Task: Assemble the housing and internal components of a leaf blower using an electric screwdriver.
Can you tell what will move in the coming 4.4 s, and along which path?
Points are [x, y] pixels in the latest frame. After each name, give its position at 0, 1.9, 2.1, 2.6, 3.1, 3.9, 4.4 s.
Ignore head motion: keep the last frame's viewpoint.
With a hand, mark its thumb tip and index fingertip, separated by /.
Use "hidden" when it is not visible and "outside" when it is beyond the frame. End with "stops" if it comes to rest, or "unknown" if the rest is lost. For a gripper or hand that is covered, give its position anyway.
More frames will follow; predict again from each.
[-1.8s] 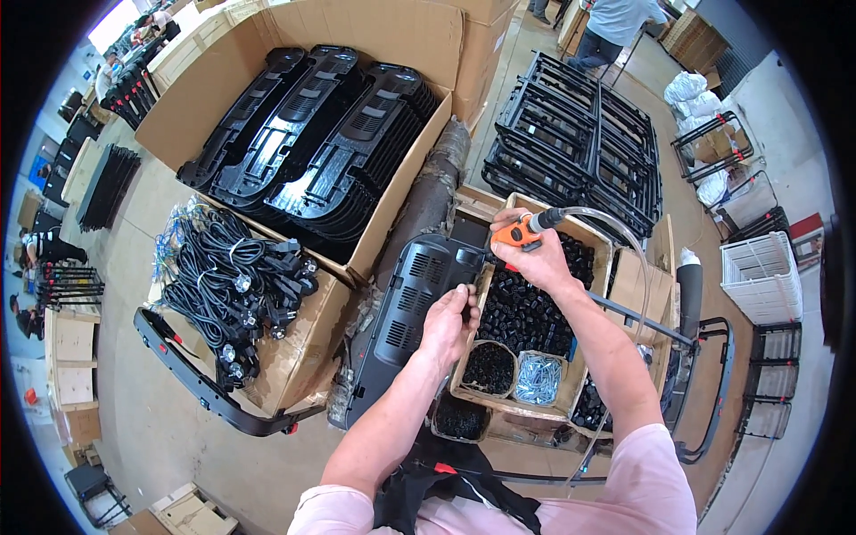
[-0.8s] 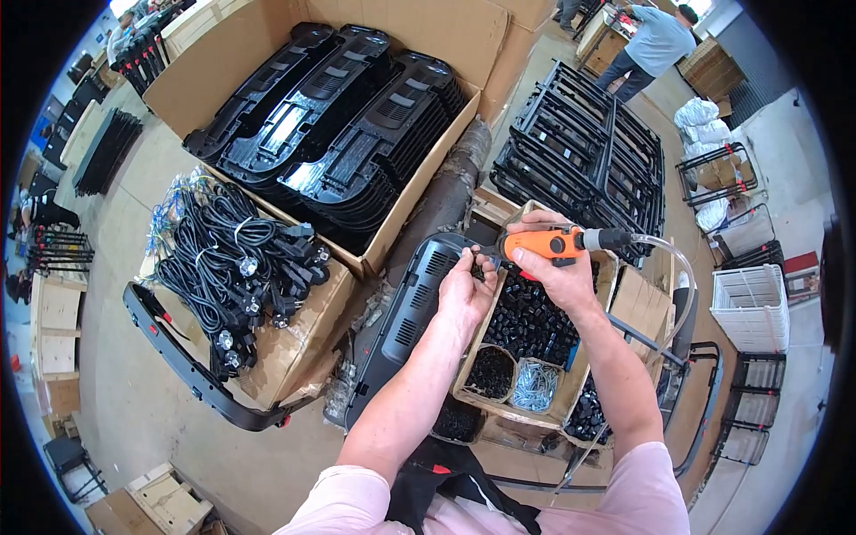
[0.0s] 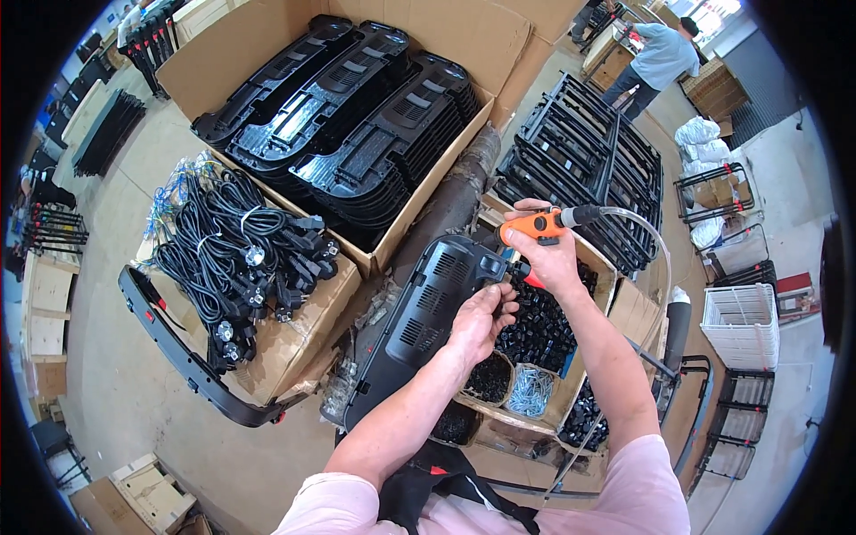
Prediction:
orange power screwdriver: [538, 226] [517, 216] [526, 226] [529, 265] [510, 258] [473, 237] [474, 235]
left hand: [495, 286]/[510, 288] [481, 309]/[491, 309] [468, 297]/[479, 299] [442, 266]/[455, 267] [434, 266]/[449, 264] [429, 299]/[447, 302] [431, 299]/[449, 302]
right hand: [510, 234]/[520, 207] [491, 232]/[496, 212] [501, 236]/[510, 209] [497, 277]/[508, 239] [476, 269]/[488, 232] [438, 253]/[448, 232] [439, 251]/[449, 229]

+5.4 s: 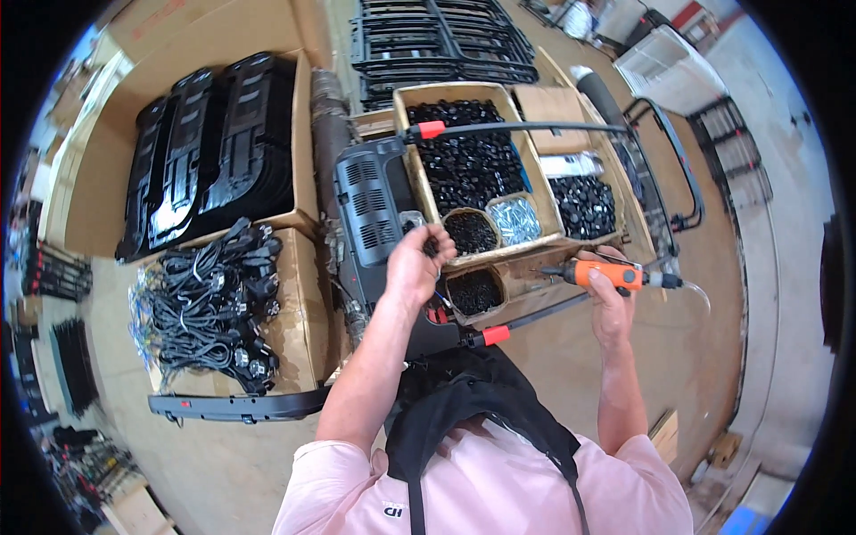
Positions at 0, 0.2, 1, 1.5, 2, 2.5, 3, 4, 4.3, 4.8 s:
orange power screwdriver: [605, 276] [635, 304] [620, 242] [608, 235] [532, 184] [514, 175] stops
left hand: [423, 228]/[437, 229] [475, 263]/[484, 265] [476, 217]/[470, 219] [451, 194]/[443, 189] [425, 207]/[418, 205] [469, 231]/[466, 229] [465, 257]/[465, 254] [460, 261]/[474, 265] [445, 269]/[460, 271] [425, 288]/[442, 291]
right hand: [593, 275]/[602, 249] [626, 300]/[636, 279] [610, 239]/[613, 222] [596, 234]/[595, 218] [521, 184]/[522, 173] [512, 232]/[507, 231] [510, 230]/[510, 229] [483, 260]/[477, 253] [467, 268]/[459, 253] [444, 296]/[433, 281]

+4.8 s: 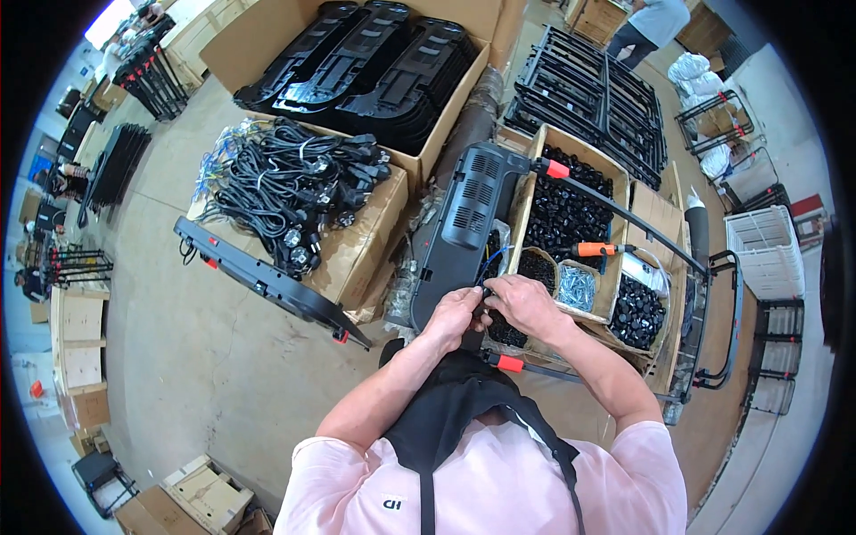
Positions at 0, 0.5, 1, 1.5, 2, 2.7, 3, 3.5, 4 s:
left hand: [479, 289]/[490, 300] [434, 313]/[443, 307] [427, 315]/[440, 311] [450, 296]/[458, 288] [466, 279]/[480, 283] [466, 282]/[484, 289] [473, 287]/[489, 292] [492, 292]/[503, 297] [526, 283]/[533, 290]
right hand: [492, 303]/[490, 285] [442, 285]/[440, 269] [439, 279]/[437, 260] [460, 262]/[460, 260] [477, 280]/[481, 268] [465, 182]/[464, 170] [462, 183]/[455, 167] [531, 241]/[533, 243] [530, 281]/[527, 278]

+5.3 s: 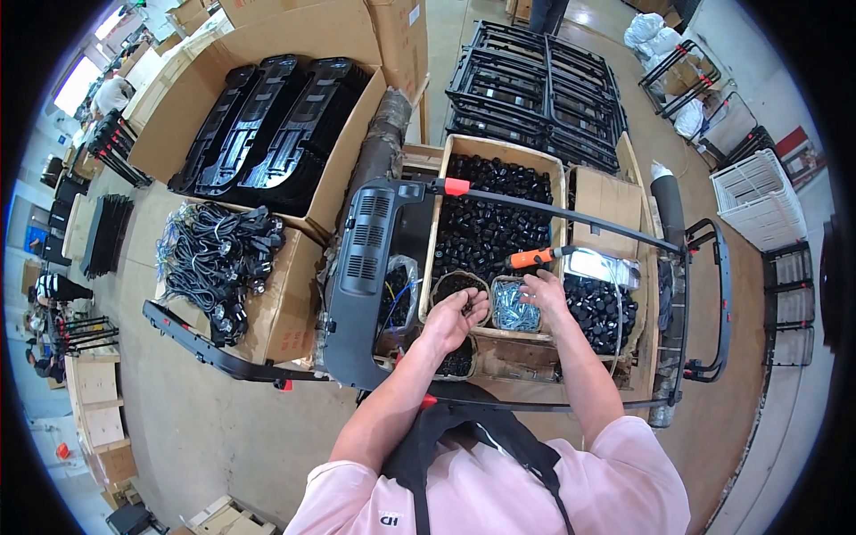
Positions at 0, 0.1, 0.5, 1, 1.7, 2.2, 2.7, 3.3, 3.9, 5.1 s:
orange power screwdriver: [532, 257] [532, 257] [513, 248] [508, 238] [339, 245] [330, 232] [329, 196] [312, 189] [314, 188] [311, 222]
handful of small black screws: [468, 306] [472, 309] hidden hidden [380, 271] [382, 266] hidden hidden hidden [381, 275]
left hand: [462, 291]/[474, 291] [464, 295]/[476, 294] [449, 309]/[456, 313] [416, 287]/[429, 287] [366, 250]/[385, 247] [369, 244]/[388, 243] [396, 265]/[410, 265] [390, 266]/[405, 265] [374, 257]/[388, 257] [368, 256]/[383, 253]
right hand: [525, 275]/[530, 271] [527, 266]/[533, 264] [502, 249]/[517, 239] [495, 242]/[506, 225] [384, 253]/[405, 220] [379, 241]/[399, 210] [365, 205]/[383, 178] [349, 201]/[361, 176] [349, 201]/[356, 178] [356, 230]/[374, 198]

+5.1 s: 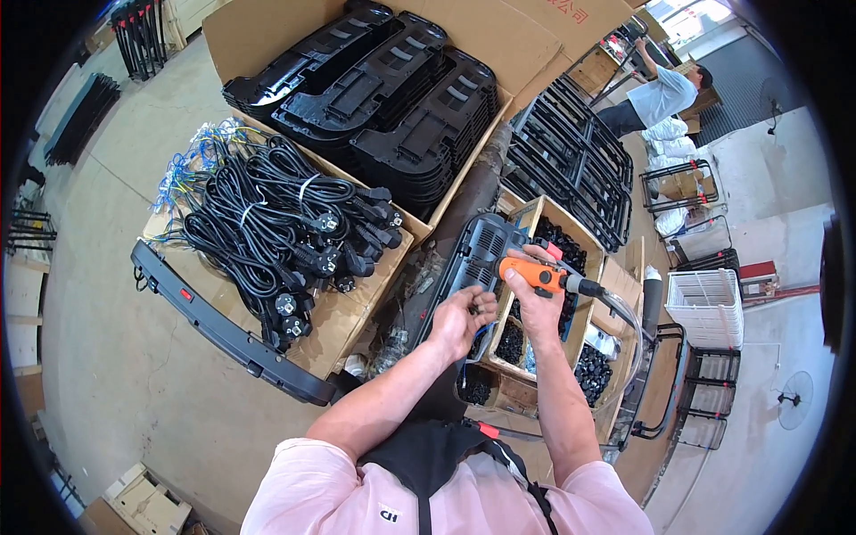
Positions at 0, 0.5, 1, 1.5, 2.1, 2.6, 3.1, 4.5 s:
orange power screwdriver: [534, 274] [516, 258] [513, 250] [534, 349] [508, 349] [485, 355] [473, 354] [488, 386]
handful of small black screws: [475, 309] [467, 321] [459, 334] [450, 346] hidden hidden hidden [429, 379]
left hand: [467, 286]/[481, 289] [476, 322]/[483, 324] [469, 333]/[482, 337] [440, 322]/[455, 322] [453, 354]/[466, 353] [445, 367]/[459, 377] [440, 367]/[454, 369] [422, 359]/[433, 351]
right hand: [509, 274]/[526, 249] [493, 260]/[507, 237] [486, 258]/[498, 232] [512, 349]/[524, 316] [485, 352]/[497, 319] [461, 357]/[469, 326] [449, 358]/[455, 329] [463, 388]/[476, 354]

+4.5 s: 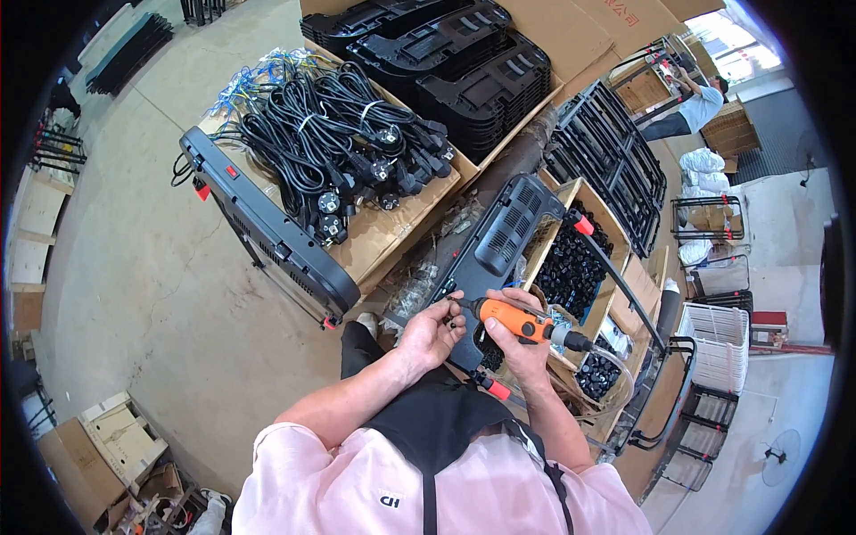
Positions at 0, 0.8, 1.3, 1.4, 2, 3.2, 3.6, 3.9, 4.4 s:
orange power screwdriver: [516, 321] [490, 312] [580, 429] [574, 447] [538, 448] [518, 381] stops
black vented housing with tubular frame: [484, 267] [484, 267] [484, 267] [484, 267] [475, 253] [458, 255] [468, 253] [447, 240] [477, 247]
handful of small black screws: [451, 322] [484, 323] [505, 323] [521, 317] hidden hidden hidden hidden hidden
left hand: [447, 300]/[459, 295] [459, 317]/[473, 317] [509, 298]/[525, 308] [525, 290]/[540, 302] [510, 384]/[496, 375] [505, 379]/[477, 378] [512, 376]/[489, 373] [513, 410]/[500, 403] [498, 391]/[501, 391]
right hand: [489, 324]/[506, 292] [463, 317]/[473, 290] [560, 431]/[578, 413] [555, 447]/[572, 433] [527, 439]/[529, 434] [586, 338]/[581, 331] [594, 245]/[594, 252] [587, 237]/[587, 245] [624, 234]/[624, 245]

